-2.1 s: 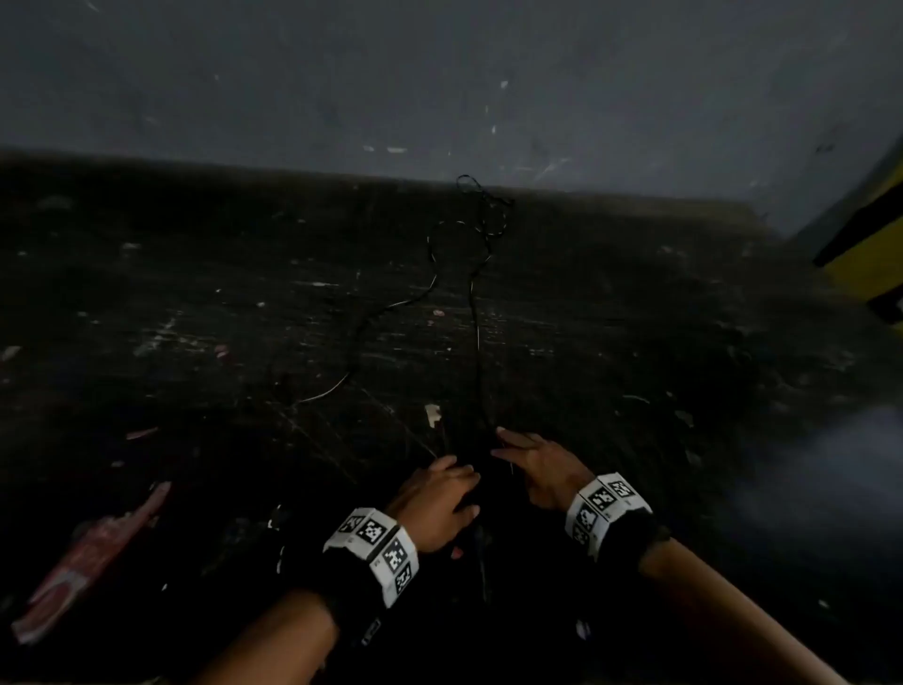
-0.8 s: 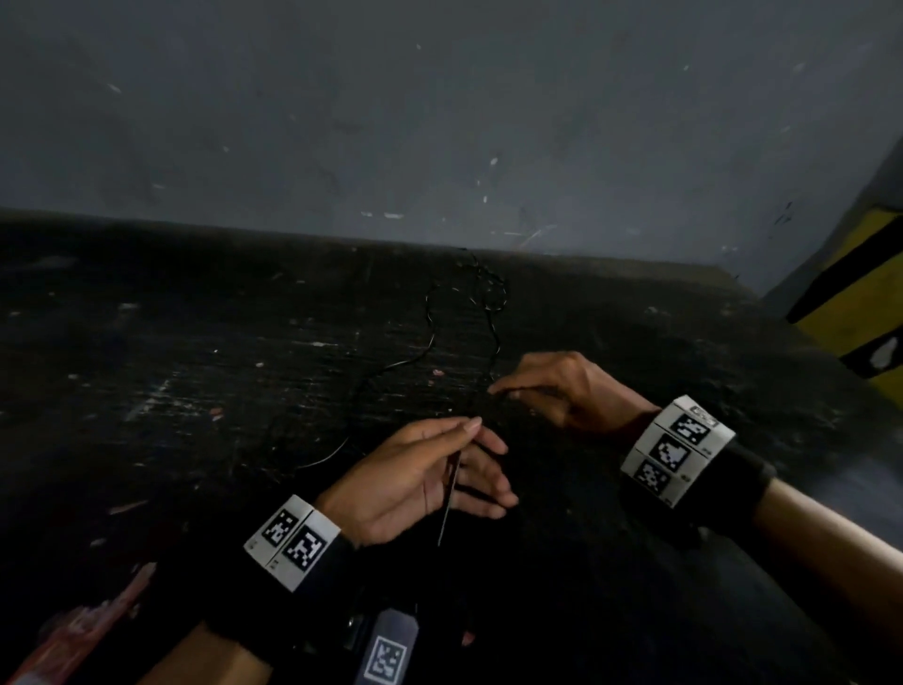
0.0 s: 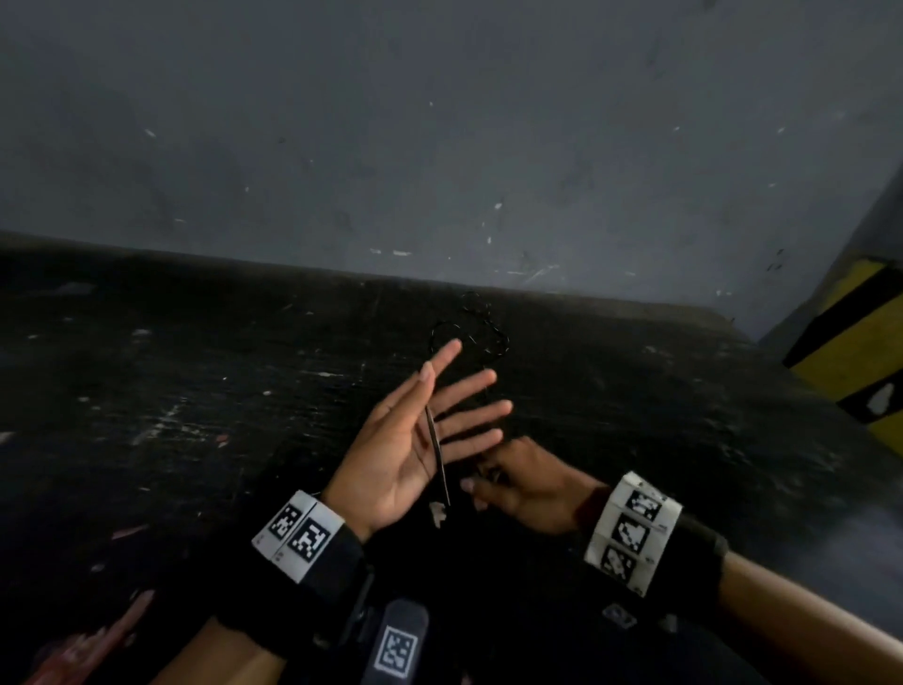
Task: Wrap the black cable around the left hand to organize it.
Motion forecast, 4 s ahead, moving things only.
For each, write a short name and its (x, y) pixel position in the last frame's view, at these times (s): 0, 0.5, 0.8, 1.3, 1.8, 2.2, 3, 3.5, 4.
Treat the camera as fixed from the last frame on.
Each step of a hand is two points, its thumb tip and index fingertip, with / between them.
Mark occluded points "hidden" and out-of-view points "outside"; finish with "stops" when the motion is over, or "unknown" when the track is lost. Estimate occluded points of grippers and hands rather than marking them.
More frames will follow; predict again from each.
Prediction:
black cable: (436, 445) (422, 453) (411, 459) (460, 423) (461, 436) (439, 373) (378, 388) (460, 444) (450, 354)
left hand: (432, 369)/(464, 342) (368, 357)/(375, 328) (380, 370)/(401, 352) (445, 412)/(469, 391) (466, 414)/(515, 393) (438, 306)/(471, 275) (386, 332)/(388, 302) (479, 409)/(514, 392) (451, 291)/(490, 258)
right hand: (466, 477)/(466, 484) (481, 509)/(470, 513) (472, 497)/(472, 508) (499, 376)/(509, 368) (500, 352)/(512, 356) (476, 428)/(469, 444) (494, 499)/(488, 509) (514, 367)/(519, 363) (491, 412)/(483, 408)

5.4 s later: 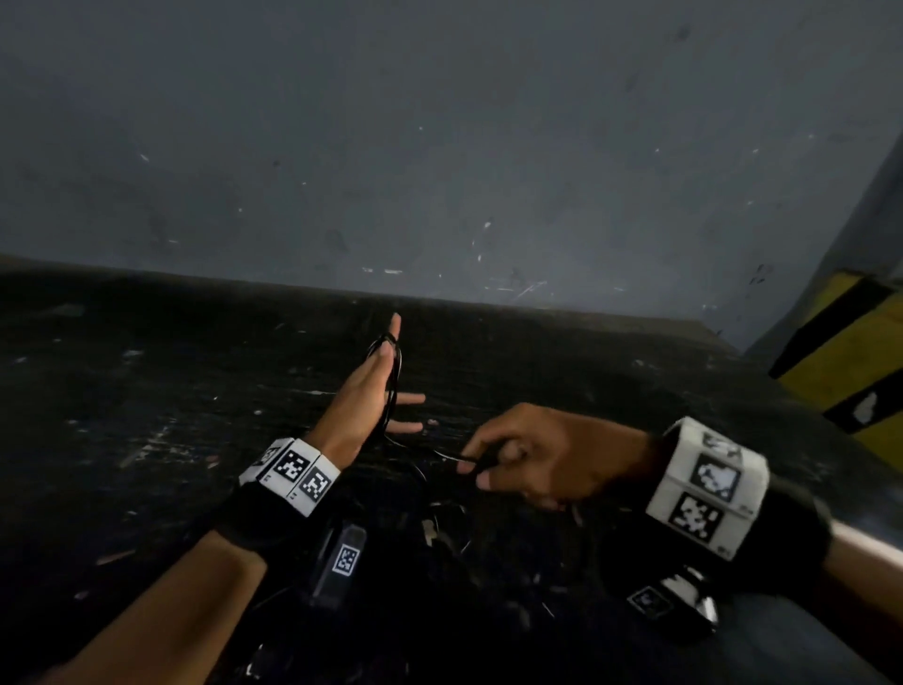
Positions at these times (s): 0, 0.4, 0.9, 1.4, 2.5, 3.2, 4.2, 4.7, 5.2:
black cable: (391, 388) (438, 443) (426, 415) (407, 330) (442, 379) (439, 395) (378, 284) (454, 322) (357, 267)
left hand: (393, 338)/(400, 308) (459, 403)/(487, 383) (434, 350)/(488, 327) (390, 270)/(404, 244) (458, 355)/(472, 326) (456, 322)/(519, 298) (356, 221)/(394, 184) (451, 243)/(503, 211) (327, 203)/(340, 181)
right hand: (475, 470)/(462, 469) (497, 343)/(507, 342) (474, 353)/(508, 383) (415, 432)/(401, 430) (508, 361)/(492, 351) (513, 327)/(532, 343) (522, 403)/(500, 393) (471, 360)/(467, 340) (442, 401)/(429, 392)

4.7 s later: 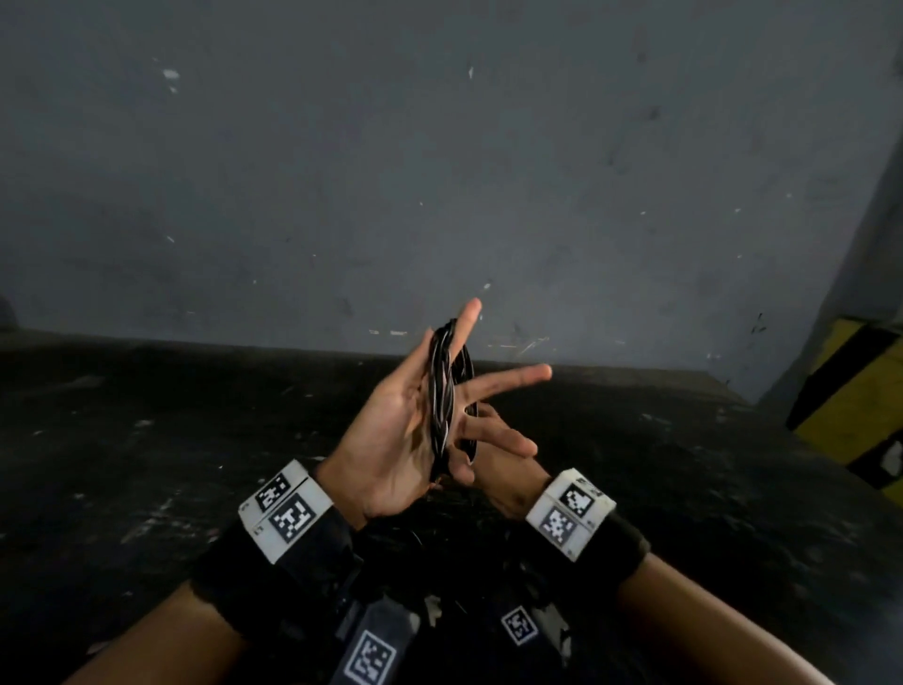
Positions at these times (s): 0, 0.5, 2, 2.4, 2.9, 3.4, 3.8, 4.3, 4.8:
black cable: (443, 395) (353, 346) (418, 490) (419, 382) (394, 392) (399, 434) (422, 458) (420, 380) (382, 326)
left hand: (434, 328)/(481, 297) (326, 291)/(339, 269) (456, 436)/(488, 416) (420, 316)/(467, 289) (372, 339)/(377, 331) (411, 389)/(410, 359) (446, 403)/(474, 418) (420, 316)/(471, 290) (357, 274)/(382, 251)
right hand: (463, 430)/(460, 409) (434, 474)/(422, 465) (482, 397)/(528, 377) (481, 394)/(481, 411) (435, 464)/(436, 469) (467, 409)/(460, 399) (483, 341)/(487, 333) (474, 395)/(462, 388) (425, 436)/(419, 414)

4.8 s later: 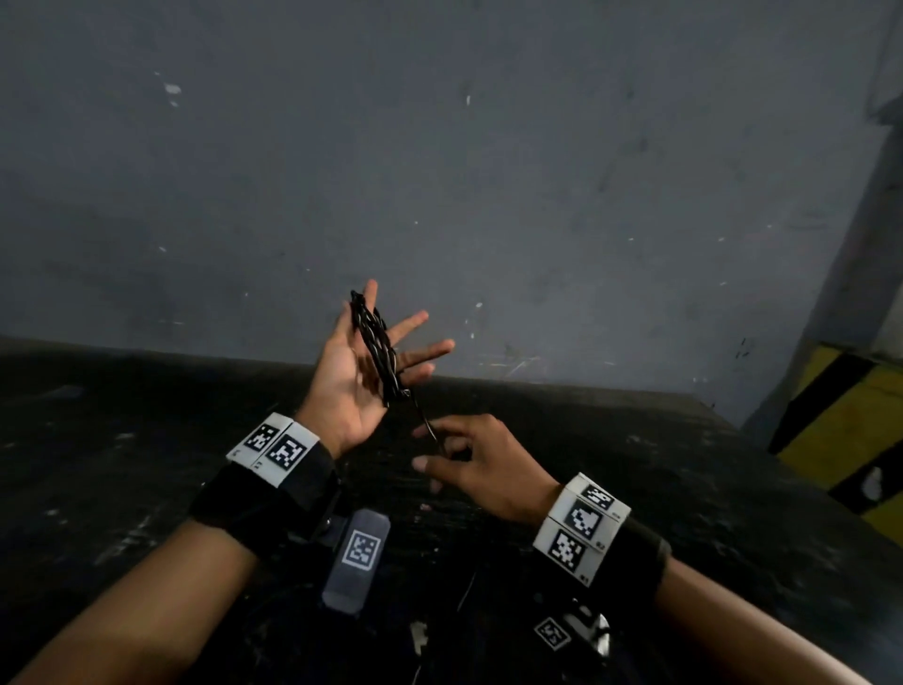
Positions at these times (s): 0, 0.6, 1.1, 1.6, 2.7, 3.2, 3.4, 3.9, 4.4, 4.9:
black cable: (378, 347) (391, 358) (423, 401) (433, 505) (401, 380) (404, 424) (396, 428) (434, 486) (423, 456) (409, 393)
left hand: (355, 295)/(380, 273) (373, 306)/(376, 274) (434, 362)/(451, 329) (467, 451)/(495, 429) (394, 326)/(400, 295) (406, 383)/(416, 352) (393, 380)/(407, 358) (447, 434)/(475, 431) (426, 387)/(480, 359) (401, 338)/(419, 313)
right hand: (418, 459)/(412, 436) (435, 461)/(415, 457) (441, 470)/(435, 482) (486, 430)/(516, 408) (418, 497)/(411, 497) (443, 466)/(454, 461) (426, 493)/(446, 490) (467, 402)/(494, 386) (477, 366)/(490, 391) (402, 522)/(403, 526)

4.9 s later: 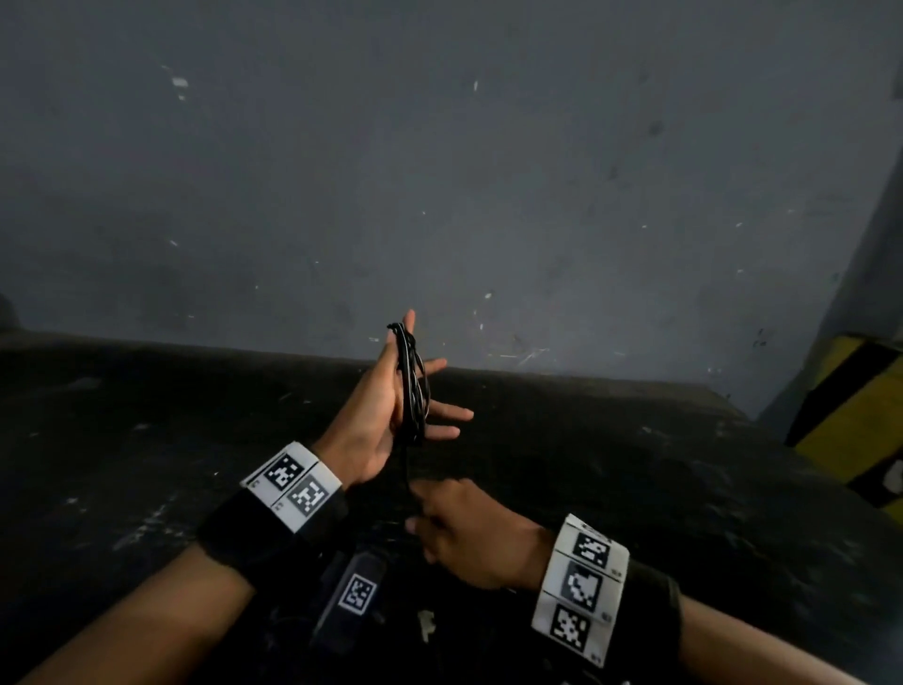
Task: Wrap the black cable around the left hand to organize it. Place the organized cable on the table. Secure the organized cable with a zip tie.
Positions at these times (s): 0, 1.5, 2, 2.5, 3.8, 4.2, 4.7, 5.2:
black cable: (411, 384) (343, 680) outside outside outside outside (460, 681) (451, 643)
short black tie strip: hidden hidden hidden hidden outside (435, 681) (471, 583) (480, 574)
left hand: (402, 329)/(421, 304) (356, 581)/(357, 610) outside outside outside (432, 678)/outside (434, 605)/(445, 625) (432, 560)/(447, 583)
right hand: (404, 512)/(405, 517) (339, 635)/(369, 626) outside outside outside outside (478, 602)/(475, 571) (498, 565)/(507, 552)

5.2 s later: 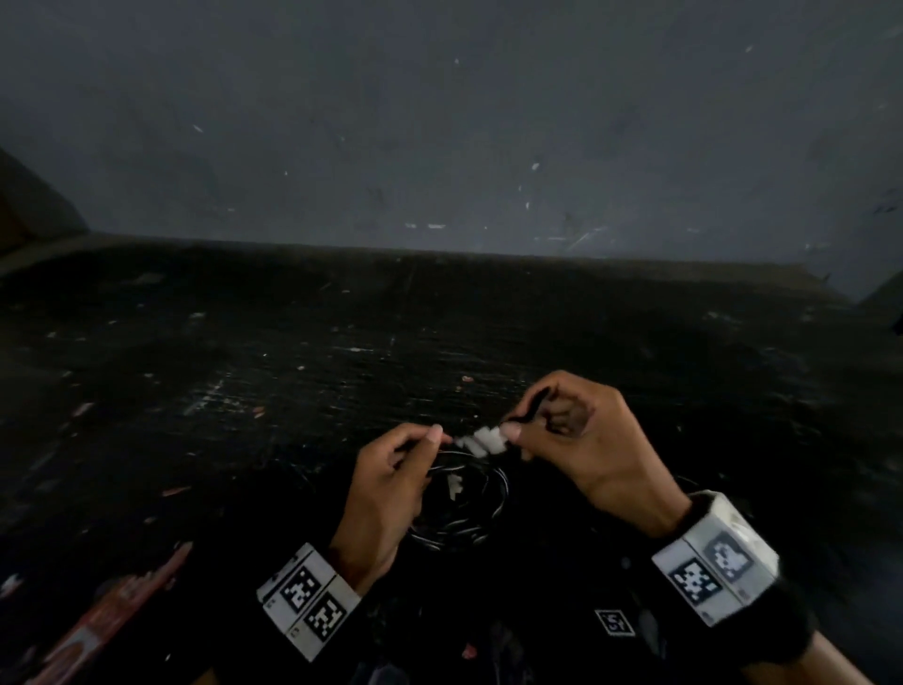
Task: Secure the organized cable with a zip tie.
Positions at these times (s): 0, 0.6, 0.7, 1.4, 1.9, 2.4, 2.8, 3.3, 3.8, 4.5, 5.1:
black cable: (457, 500) (454, 500) (454, 500) (465, 505) (463, 502) (462, 515) (438, 492) (325, 585) (248, 551) (214, 572) (293, 574)
short black tie strip: (487, 439) (460, 415) (461, 413) (474, 417) (480, 424) (480, 440) (496, 448) hidden hidden hidden hidden
left hand: (440, 426)/(454, 447) (447, 429)/(449, 438) (447, 426)/(457, 433) (464, 433)/(482, 449) (470, 434)/(490, 444) (466, 449)/(477, 464) (407, 464)/(421, 470) (312, 539)/(316, 546) (219, 512)/(239, 517) (198, 510)/(207, 527) (305, 490)/(300, 526)
right hand: (503, 430)/(514, 418) (479, 485)/(476, 472) (483, 479)/(476, 470) (475, 463)/(465, 452) (478, 445)/(479, 439) (475, 456)/(503, 453) (487, 454)/(518, 461) (332, 565)/(333, 546) (262, 532)/(287, 543) (281, 647)/(301, 636) (335, 529)/(325, 522)

